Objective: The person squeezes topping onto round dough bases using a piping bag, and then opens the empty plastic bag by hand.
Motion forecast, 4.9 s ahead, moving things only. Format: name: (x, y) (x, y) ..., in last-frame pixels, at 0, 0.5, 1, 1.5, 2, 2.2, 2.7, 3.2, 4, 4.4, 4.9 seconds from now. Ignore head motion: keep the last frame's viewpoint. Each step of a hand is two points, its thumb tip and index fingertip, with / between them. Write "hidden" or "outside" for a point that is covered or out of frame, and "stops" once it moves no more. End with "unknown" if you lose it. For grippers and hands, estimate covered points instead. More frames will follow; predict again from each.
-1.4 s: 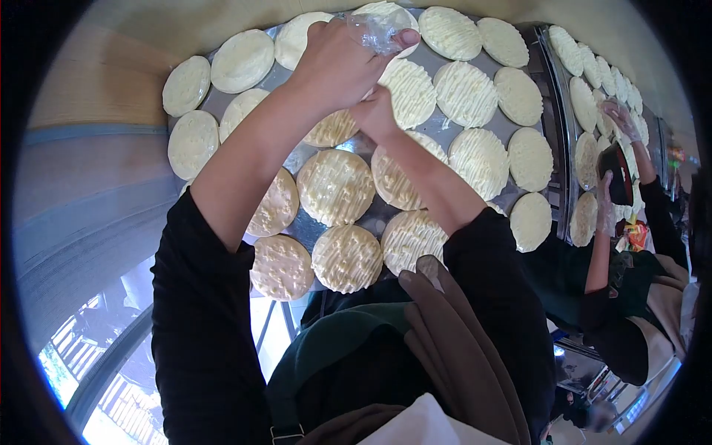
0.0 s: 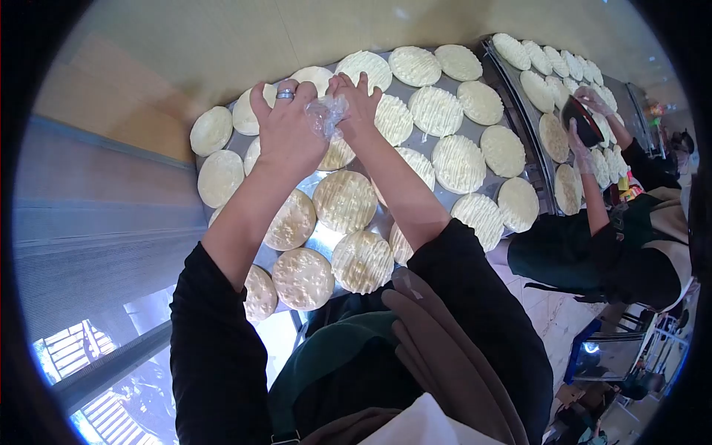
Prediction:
clear plastic piping bag: (326, 113) (320, 27) (316, 34) (311, 41) (308, 47) (307, 49) (305, 54) (323, 44) (334, 45) (337, 50) (335, 55)
left hand: (335, 113)/(320, 106) (331, 13)/(316, 23) (304, 7)/(296, 18) (303, 12)/(297, 26) (308, 11)/(300, 26) (313, 9)/(304, 23) (318, 5)/(310, 22) (327, 3)/(318, 21) (344, 3)/(336, 21) (345, 8)/(337, 21) (342, 10)/(335, 26)
right hand: (325, 104)/(334, 81) (309, 55)/(304, 56) (278, 50)/(275, 50) (278, 55)/(276, 56) (294, 60)/(293, 59) (288, 69)/(287, 69) (295, 65)/(298, 69) (310, 52)/(310, 56) (320, 55)/(320, 58) (325, 58)/(326, 62) (325, 69)/(327, 67)

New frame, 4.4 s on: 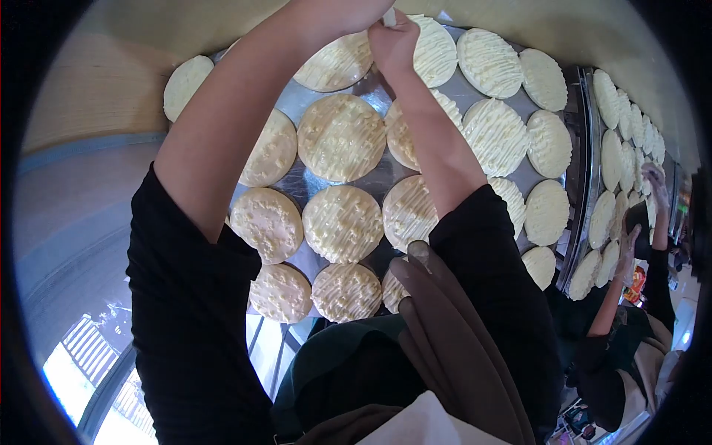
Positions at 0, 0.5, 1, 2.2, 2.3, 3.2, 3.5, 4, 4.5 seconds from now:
clear plastic piping bag: (389, 17) (383, 23) (404, 253) outside (510, 442) (571, 392) (584, 386) (583, 376) (589, 373)
left hand: outside outside (471, 308)/(485, 252) (511, 443)/(508, 441) (519, 437)/(516, 436) (575, 391)/(572, 390) (583, 389)/(582, 387) (586, 377)/(585, 375) (587, 380)/(586, 378)
right hand: (366, 16)/(365, 23) (361, 33)/(365, 31) (456, 305)/(535, 243) outside outside (569, 396)/(569, 396) (585, 388)/(584, 384) (580, 378)/(583, 374) (588, 371)/(589, 368)

